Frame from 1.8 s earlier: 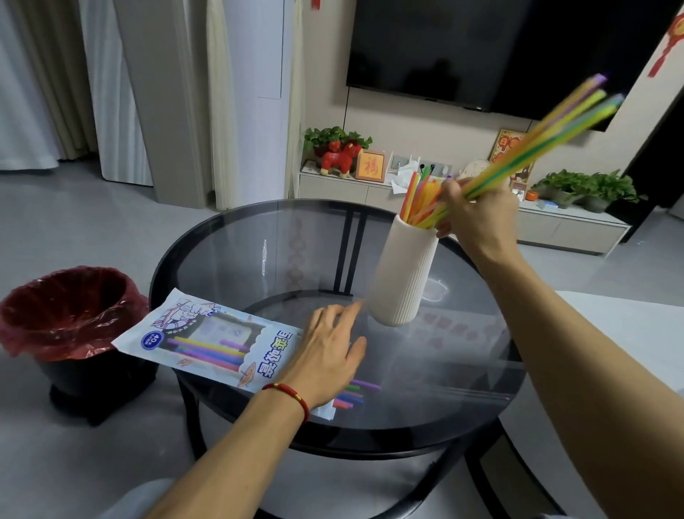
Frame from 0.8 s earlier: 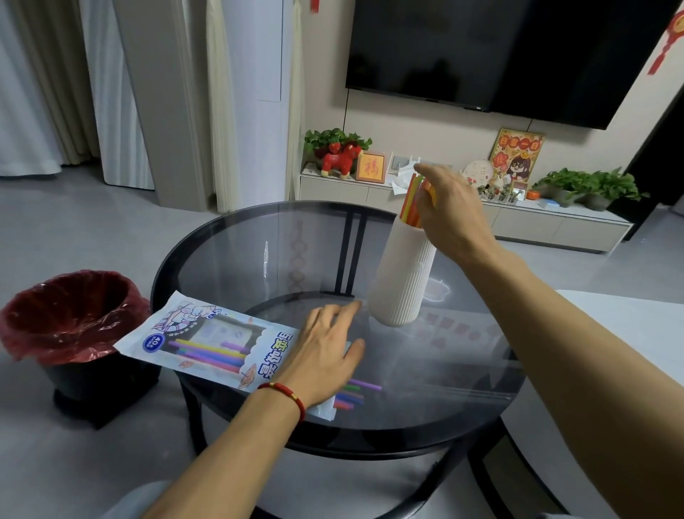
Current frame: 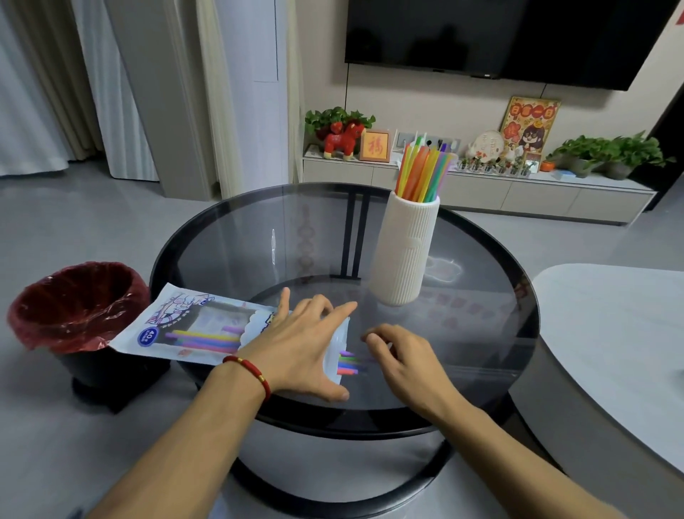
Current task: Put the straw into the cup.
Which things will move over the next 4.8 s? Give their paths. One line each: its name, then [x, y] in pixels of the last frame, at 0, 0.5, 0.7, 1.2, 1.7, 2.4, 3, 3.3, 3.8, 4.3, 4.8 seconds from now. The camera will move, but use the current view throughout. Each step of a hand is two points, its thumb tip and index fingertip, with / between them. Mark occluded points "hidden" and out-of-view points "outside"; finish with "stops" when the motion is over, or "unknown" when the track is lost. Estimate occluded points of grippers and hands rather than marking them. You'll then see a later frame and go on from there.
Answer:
plastic straw wrapper: [227, 332] [239, 325] [230, 333] [222, 342] [222, 341] [215, 341] stops
purple, green and blue straw bunch: hidden [351, 340] [354, 336] [368, 319] [404, 314] [446, 230] [421, 272] [449, 261] [546, 124] [452, 120] [450, 128]
left hand: [347, 394]/[354, 298] [356, 379]/[355, 294] [355, 380]/[352, 302] [356, 332]/[346, 320] [359, 328]/[352, 329] [359, 336]/[351, 305] [362, 331]/[360, 297] [384, 322]/[376, 323] [355, 304]/[353, 273] [351, 305]/[350, 270] [352, 304]/[348, 268]
right hand: [373, 333]/[364, 343] [366, 336]/[365, 339] [379, 335]/[378, 333] [438, 300]/[437, 300] [389, 310]/[375, 314] [416, 252]/[423, 266] [394, 293]/[402, 314] [400, 282]/[393, 296] [479, 135]/[473, 143] [415, 151]/[432, 165] [410, 113]/[443, 100]

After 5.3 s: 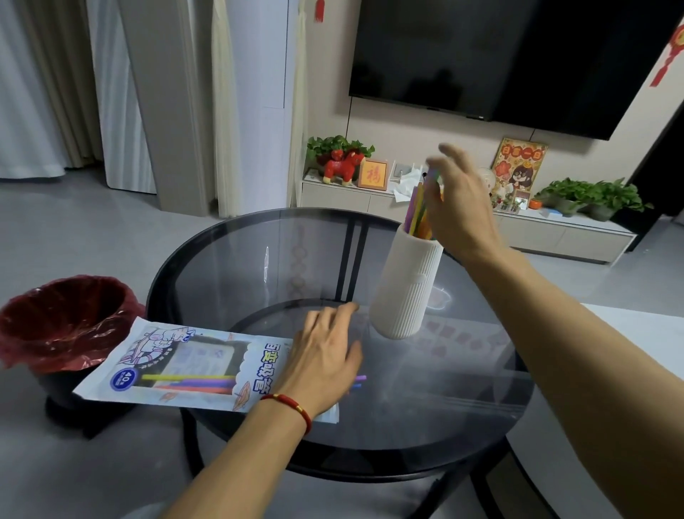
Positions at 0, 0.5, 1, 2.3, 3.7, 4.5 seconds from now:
plastic straw wrapper: [212, 369] [217, 369] [235, 355] [237, 293] [231, 343] [231, 343]
purple, red and yellow straw bunch: [210, 383] [210, 383] [230, 372] [361, 349] [439, 311] [509, 150]
left hand: [357, 336]/[356, 300] [350, 382]/[350, 325] [323, 414]/[344, 334] [302, 356]/[369, 302] [359, 358]/[355, 336] [363, 354]/[360, 325]
right hand: [436, 179]/[432, 152] [461, 194]/[454, 183] [381, 359]/[374, 363] [382, 358]/[379, 356] [410, 329]/[415, 325] [456, 179]/[453, 187]

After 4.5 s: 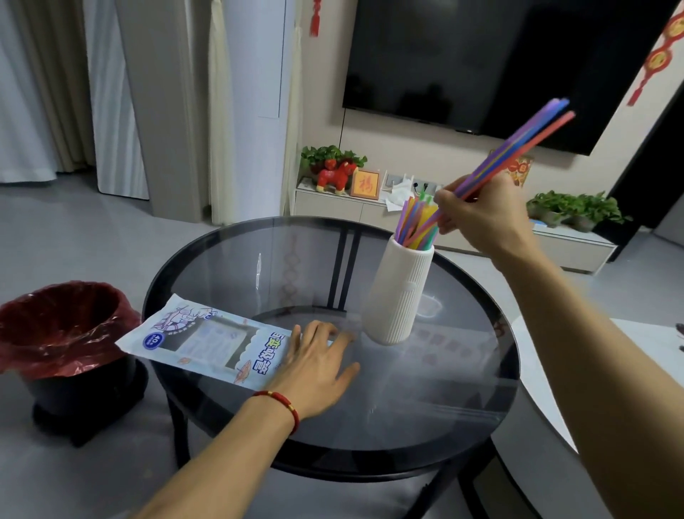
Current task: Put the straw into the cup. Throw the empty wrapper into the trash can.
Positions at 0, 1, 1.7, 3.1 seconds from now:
plastic straw wrapper: [227, 348] [227, 348] [236, 350] [87, 328]
purple, red and yellow straw bunch: [489, 171] [408, 226] hidden hidden
left hand: [356, 359]/[353, 331] [349, 356]/[350, 326] [300, 359]/[301, 341] [50, 323]/[46, 324]
right hand: [443, 194]/[440, 202] [419, 190]/[418, 174] [345, 285]/[339, 284] [148, 341]/[163, 326]

